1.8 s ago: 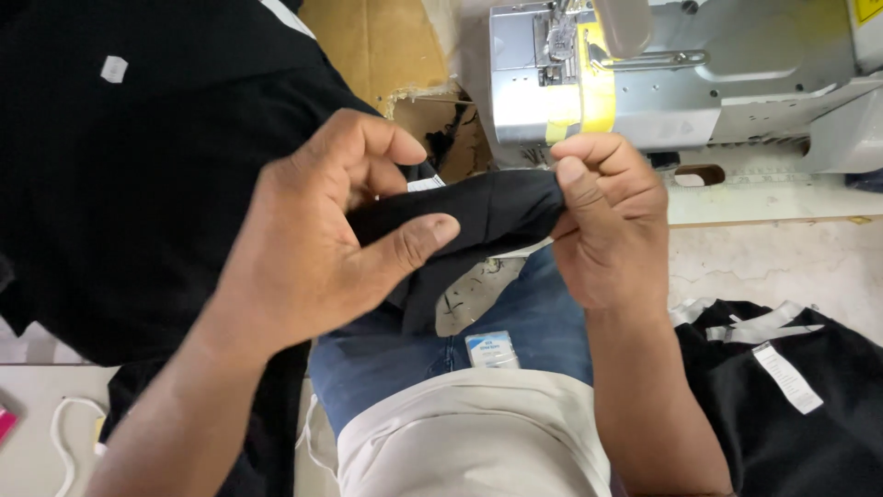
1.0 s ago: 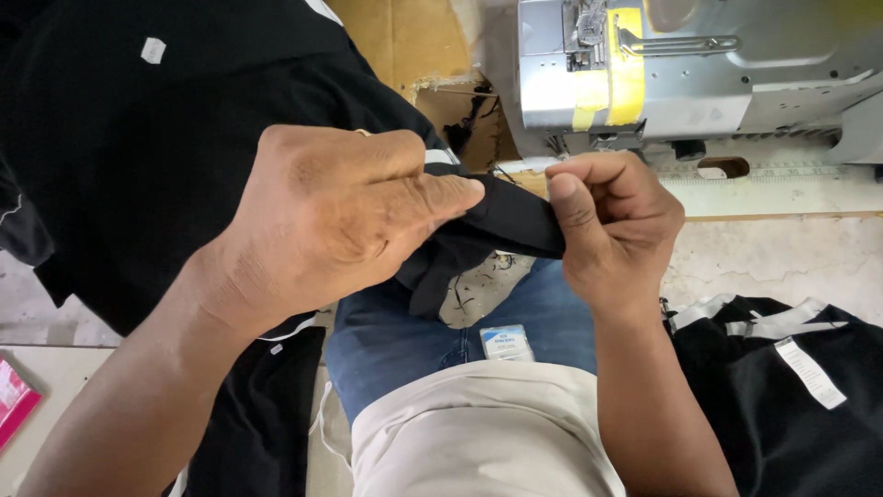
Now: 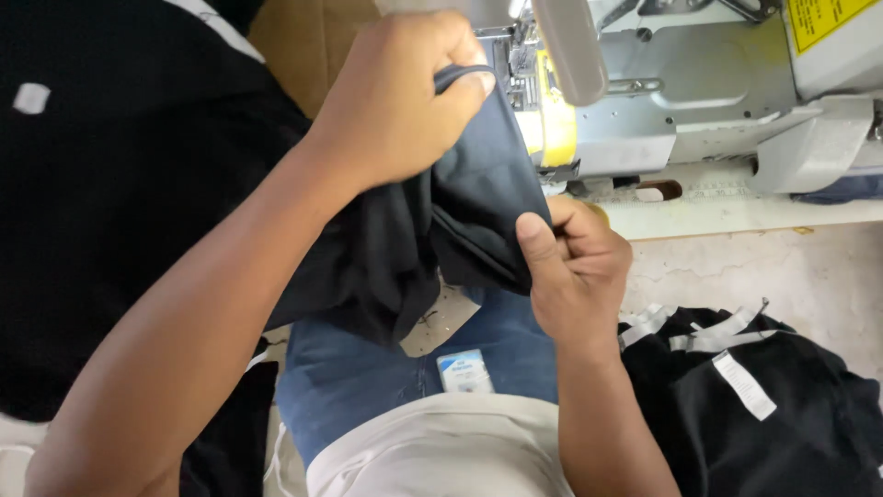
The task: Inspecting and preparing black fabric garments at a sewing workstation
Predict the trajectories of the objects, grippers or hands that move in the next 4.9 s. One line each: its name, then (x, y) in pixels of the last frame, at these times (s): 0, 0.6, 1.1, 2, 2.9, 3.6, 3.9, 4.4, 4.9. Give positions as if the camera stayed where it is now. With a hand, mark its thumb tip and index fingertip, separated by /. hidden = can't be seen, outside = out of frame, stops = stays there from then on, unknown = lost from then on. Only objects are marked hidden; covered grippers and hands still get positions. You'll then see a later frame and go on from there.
black T-shirt with white trim: (393, 228) (412, 179) (415, 195) (410, 193) (371, 220) (312, 273) (356, 259) (370, 246) (383, 227)
left hand: (478, 79)/(451, 89) (508, 11)/(488, 10) (504, 9)/outside unknown
right hand: (527, 216)/(526, 236) (535, 178)/(522, 204) (552, 172)/(526, 186) (517, 181)/(511, 182) (488, 297)/(483, 270) (512, 319)/(500, 312) (497, 250)/(484, 243) (508, 219)/(502, 219) (515, 178)/(515, 183)

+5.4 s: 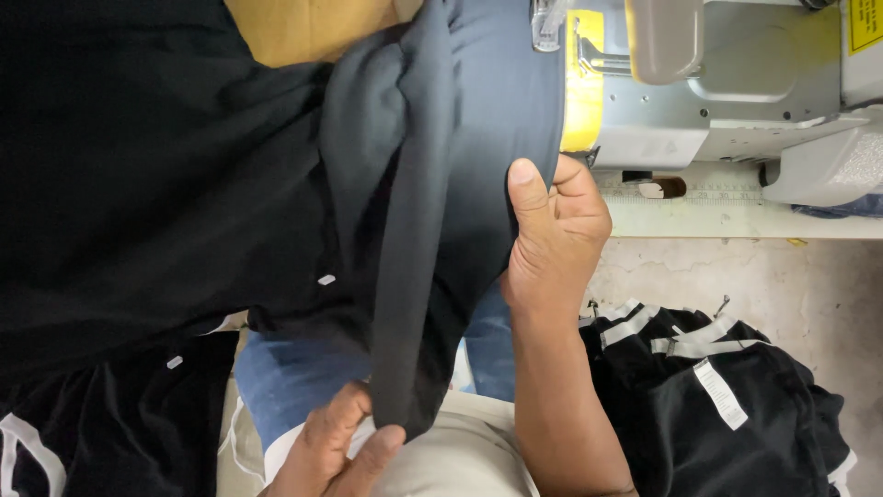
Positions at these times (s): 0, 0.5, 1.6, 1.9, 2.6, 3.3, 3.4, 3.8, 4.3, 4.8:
black T-shirt with white trim: (373, 186) (368, 163) (391, 151) (366, 188) (447, 129) (400, 180) (402, 180) (398, 170) (422, 183) (378, 179)
left hand: (398, 429)/(406, 413) (390, 365)/(377, 336) (326, 35)/(344, 49) (147, 325)/(178, 291) (453, 154)/(430, 117) (373, 80)/(353, 66) (371, 70)/(350, 57) (387, 91)/(343, 117) (392, 111)/(346, 45) (323, 221)/(304, 201)
right hand: (520, 166)/(524, 167) (513, 171)/(525, 169) (508, 176)/(515, 172) (507, 176)/(515, 166) (542, 184)/(522, 222) (498, 189)/(510, 236) (500, 189)/(500, 230) (482, 202)/(488, 192) (481, 204)/(507, 183) (509, 200)/(496, 208)

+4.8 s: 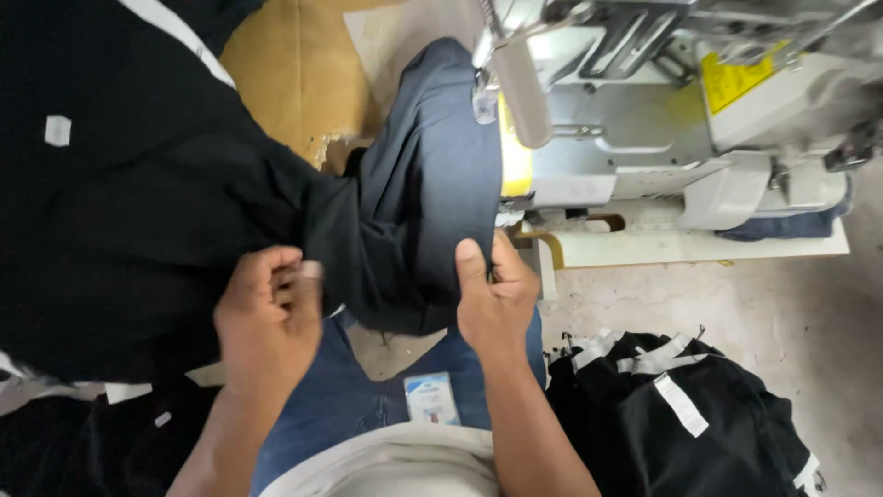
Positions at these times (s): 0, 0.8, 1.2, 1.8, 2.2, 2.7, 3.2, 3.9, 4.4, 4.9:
black T-shirt with white trim: (359, 228) (349, 243) (353, 244) (361, 236) (383, 227) (388, 212) (379, 200) (416, 220) (410, 212) (416, 208)
left hand: (312, 266)/(296, 250) (335, 324)/(315, 317) (312, 315)/(301, 292) (340, 310)/(315, 261) (311, 256)/(338, 215) (330, 224)/(341, 226) (419, 326)/(412, 301) (393, 189)/(365, 192) (385, 157)/(346, 165) (391, 253)/(364, 186)
right hand: (468, 240)/(458, 247) (467, 217)/(473, 221) (467, 214)/(476, 221) (463, 215)/(476, 219) (461, 220)/(472, 214) (461, 218)/(469, 212) (459, 221)/(469, 215) (470, 224)/(461, 217) (474, 222)/(477, 257) (448, 250)/(451, 267)

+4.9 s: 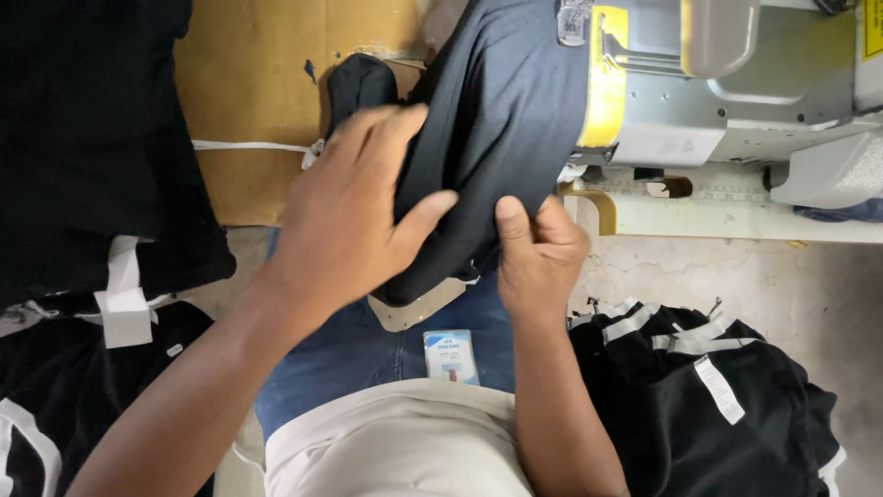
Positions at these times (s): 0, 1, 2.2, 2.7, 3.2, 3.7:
black T-shirt with white trim: (476, 145) (479, 159) (463, 168) (465, 161) (401, 139) outside
left hand: (443, 198)/(417, 112) (467, 41)/(432, 4) unknown
right hand: (507, 199)/(505, 219) (534, 164)/(530, 161) (512, 223)/(505, 240) (511, 248)/(507, 248) (509, 252)/(505, 254) outside/(449, 359)

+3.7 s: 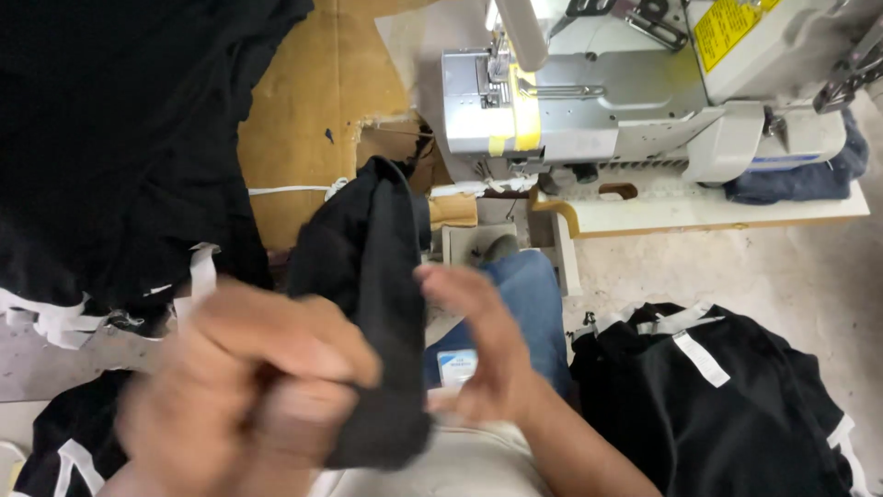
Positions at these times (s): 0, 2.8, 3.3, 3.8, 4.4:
black T-shirt with white trim: (366, 290) (316, 140) (388, 260) (346, 323) outside
right hand: (426, 395)/(427, 289) (541, 231)/(546, 206) (615, 330)/(630, 322) unknown

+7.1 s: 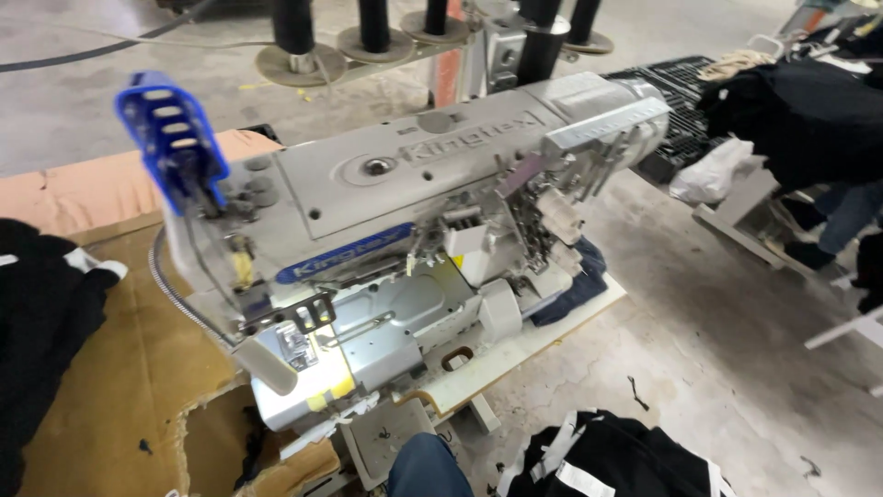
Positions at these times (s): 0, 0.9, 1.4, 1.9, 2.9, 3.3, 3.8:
black T-shirt with white trim: (35, 338) (35, 338) (35, 338) (35, 338) outside outside outside

